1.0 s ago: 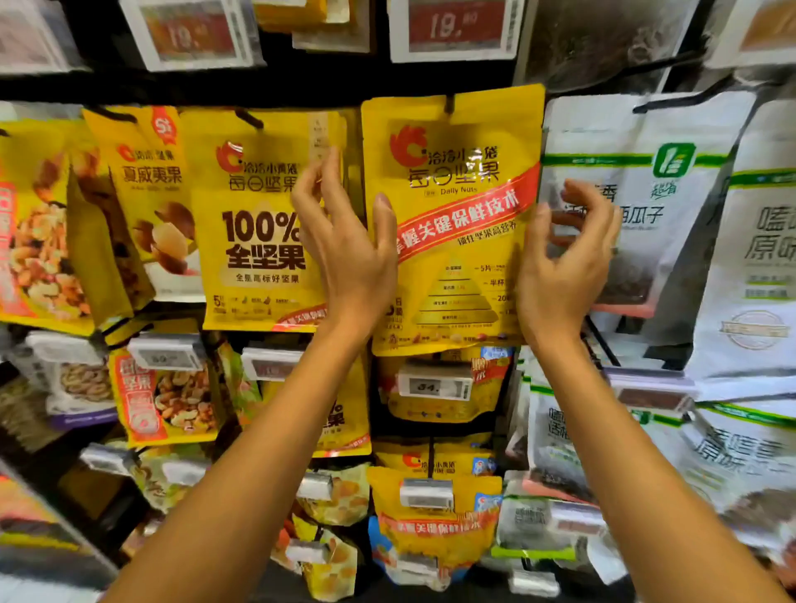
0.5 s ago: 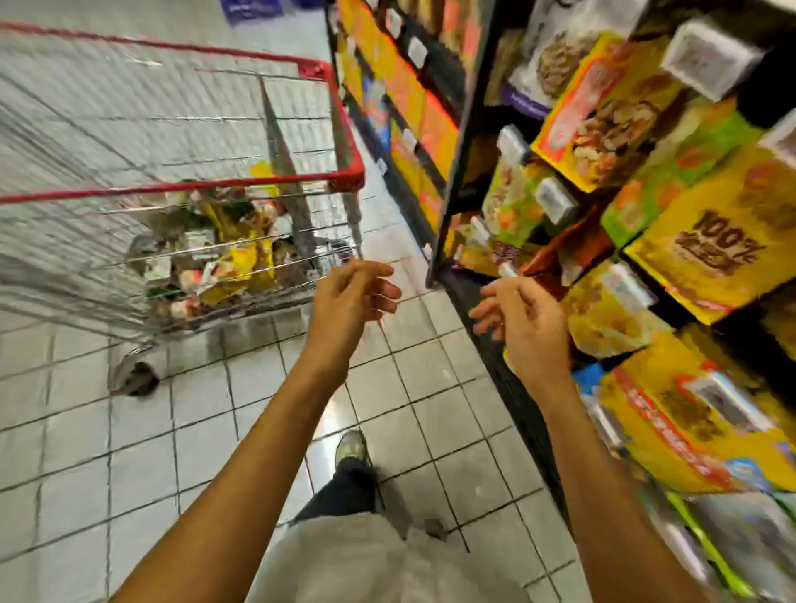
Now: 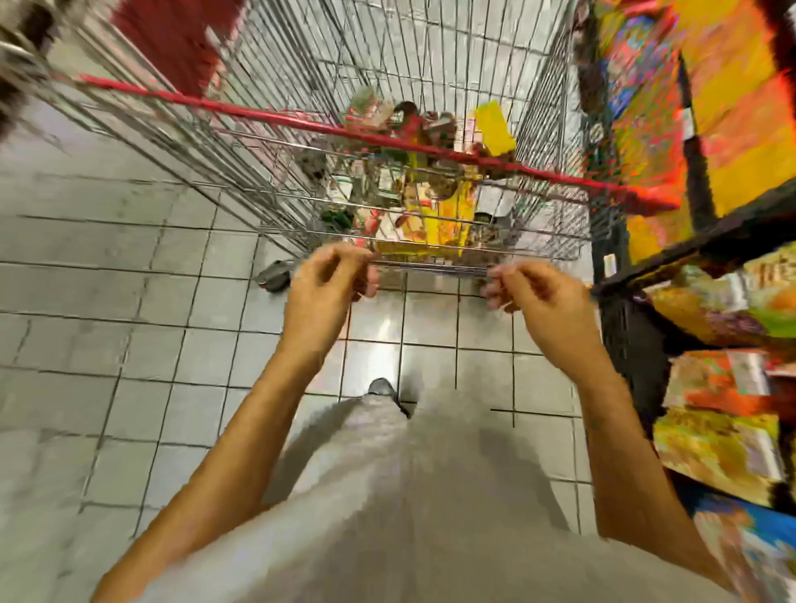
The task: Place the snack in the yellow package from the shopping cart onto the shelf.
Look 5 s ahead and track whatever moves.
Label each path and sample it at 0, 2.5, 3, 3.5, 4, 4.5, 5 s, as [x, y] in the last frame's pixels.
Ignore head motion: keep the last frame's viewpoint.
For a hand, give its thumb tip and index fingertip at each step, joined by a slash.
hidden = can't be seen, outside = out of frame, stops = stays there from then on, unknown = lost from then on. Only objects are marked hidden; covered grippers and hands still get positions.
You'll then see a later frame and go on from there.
left hand: [360, 254]/[376, 261] outside outside unknown
right hand: [500, 268]/[484, 280] outside unknown

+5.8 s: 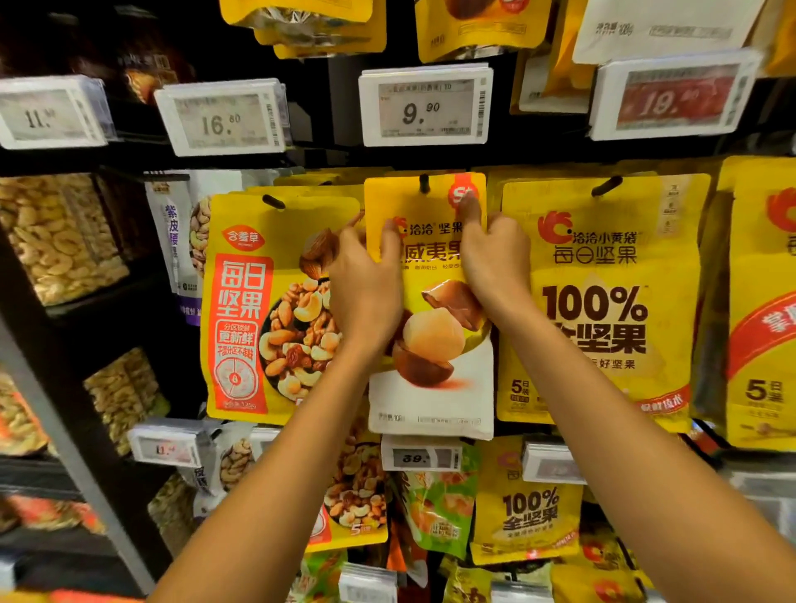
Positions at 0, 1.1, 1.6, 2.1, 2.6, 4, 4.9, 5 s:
yellow macadamia pouch: [429, 305] hidden hidden hidden hidden hidden [416, 290] [416, 290]
left hand: [391, 217]/[388, 219] outside unknown
right hand: [466, 190]/[455, 231] outside unknown

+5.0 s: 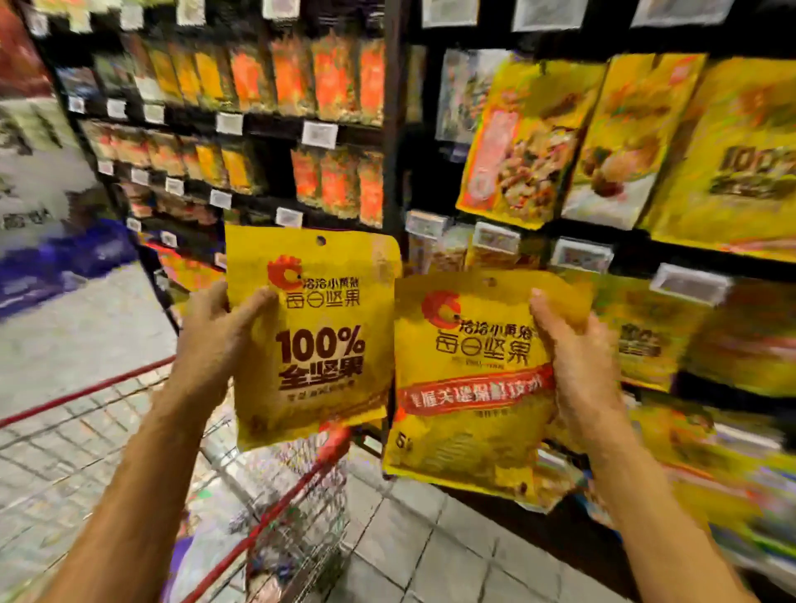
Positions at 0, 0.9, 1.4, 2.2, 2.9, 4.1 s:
yellow 100% nuts pouch: [316, 336] [523, 365] [499, 344] [496, 339] [621, 377] [635, 338]
yellow Daily Nuts pouch with red stripe: [479, 383] [695, 406] [611, 386] [619, 378] [770, 442] [759, 426]
left hand: [274, 289]/[278, 281] [538, 304]/[537, 304] [500, 303]/[497, 304] [501, 290]/[500, 292] [630, 324]/[629, 328] [646, 285]/[644, 290]
right hand: [528, 290]/[518, 305] [788, 355]/[778, 358] [658, 350]/[654, 343] [663, 335]/[661, 331] outside outside

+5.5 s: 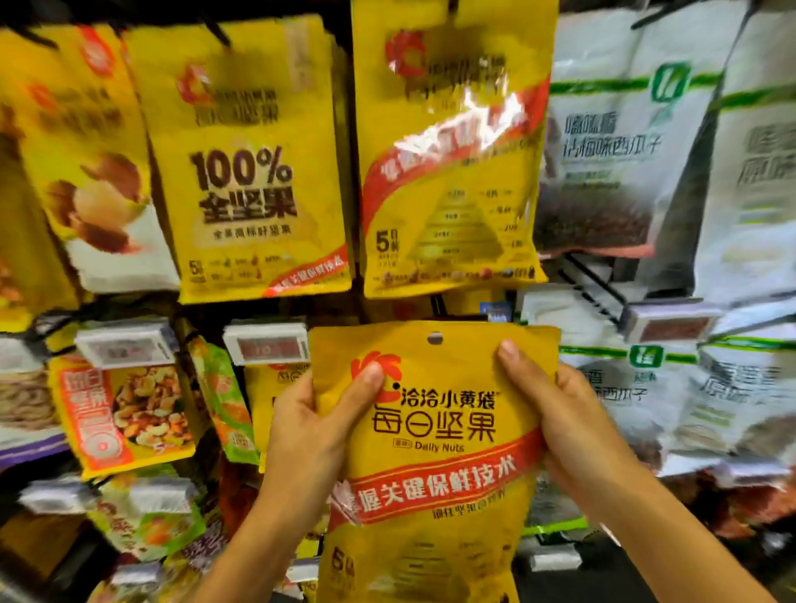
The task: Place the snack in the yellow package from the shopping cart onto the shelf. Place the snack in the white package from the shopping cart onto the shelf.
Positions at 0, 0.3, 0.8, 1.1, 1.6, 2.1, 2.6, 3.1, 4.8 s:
yellow Daily Nuts pouch with red stripe: [433, 470] [455, 254] [465, 182] [458, 164] [456, 184] [462, 136] [462, 136] [462, 136] hidden
left hand: [376, 373]/[381, 348] [388, 64]/[388, 75] outside/[412, 26] outside/[404, 3] outside/[402, 36] [472, 225]/[458, 144] [452, 256]/[437, 185] [217, 396]/[261, 364] unknown
right hand: [507, 353]/[471, 353] [526, 42]/[505, 79] outside/[515, 19] outside outside/[503, 30] [494, 190]/[486, 133] [462, 239]/[463, 179] [386, 369]/[351, 354] outside

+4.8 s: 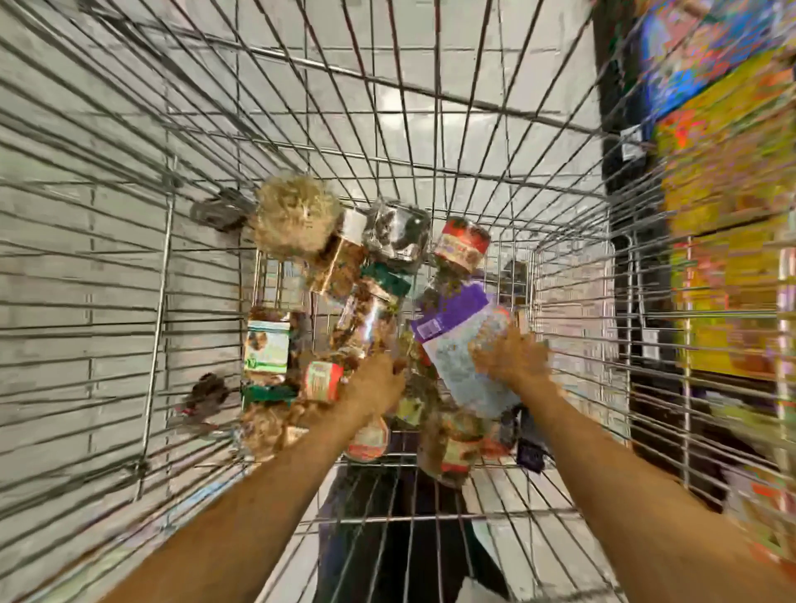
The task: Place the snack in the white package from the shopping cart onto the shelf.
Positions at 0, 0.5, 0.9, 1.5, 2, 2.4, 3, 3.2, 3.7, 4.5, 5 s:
white and purple cashew pouch: [470, 352] [409, 337] [379, 271] [355, 294] [409, 139] hidden hidden hidden hidden hidden hidden
white and purple cashew pouch: [529, 441] [529, 441] [529, 441] [523, 400] outside hidden hidden hidden hidden hidden hidden
left hand: [399, 364]/[396, 347] [365, 402]/[368, 316] [351, 272]/[351, 263] [337, 286]/[346, 278] [372, 8]/[360, 51] unknown
right hand: [486, 351]/[502, 336] [428, 312]/[423, 299] [505, 277]/[478, 304] [525, 388]/[532, 389] outside/[765, 247] unknown

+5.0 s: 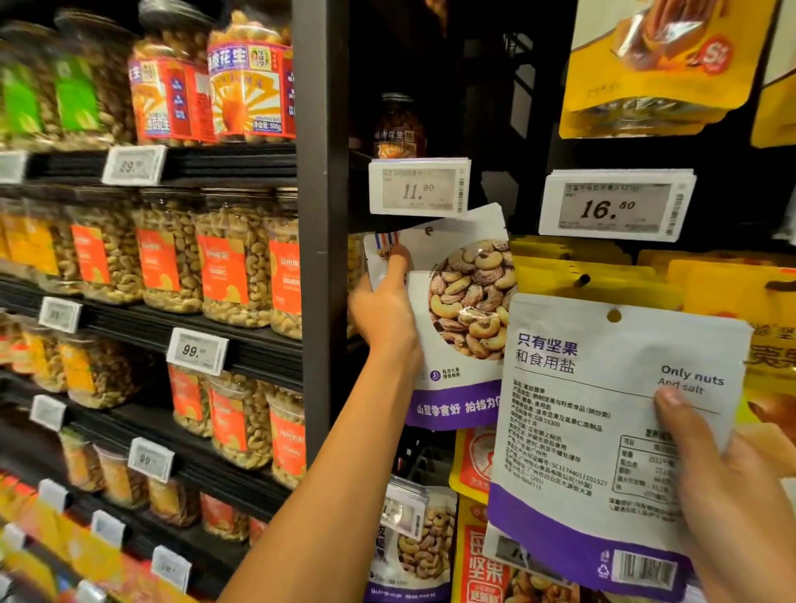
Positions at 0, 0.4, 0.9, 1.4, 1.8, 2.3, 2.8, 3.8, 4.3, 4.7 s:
white and purple cashew pouch: [445, 320] [435, 317] [435, 311] [426, 307] [436, 321] [436, 307] [443, 320] [434, 307] [408, 473] [408, 549]
white and purple cashew pouch: [612, 441] [613, 436] [572, 417] [573, 427] [575, 431] [562, 423] [572, 418] [566, 408] [531, 422] [507, 509]
left hand: [406, 253]/[402, 256] [407, 238]/[395, 254] [408, 231]/[395, 246] [414, 231]/[400, 238] [411, 236]/[402, 253] [412, 222]/[403, 239] [418, 245]/[403, 238] [410, 237]/[391, 230] [430, 372]/[430, 361] [470, 425]/[464, 348]
right hand: [664, 395]/[629, 387] [658, 384]/[623, 377] [610, 355]/[588, 359] [610, 372]/[580, 384] [618, 373]/[593, 388] [599, 375]/[570, 377] [617, 365]/[592, 365] [612, 353]/[580, 360] [584, 364]/[549, 357] [463, 389]/[445, 393]

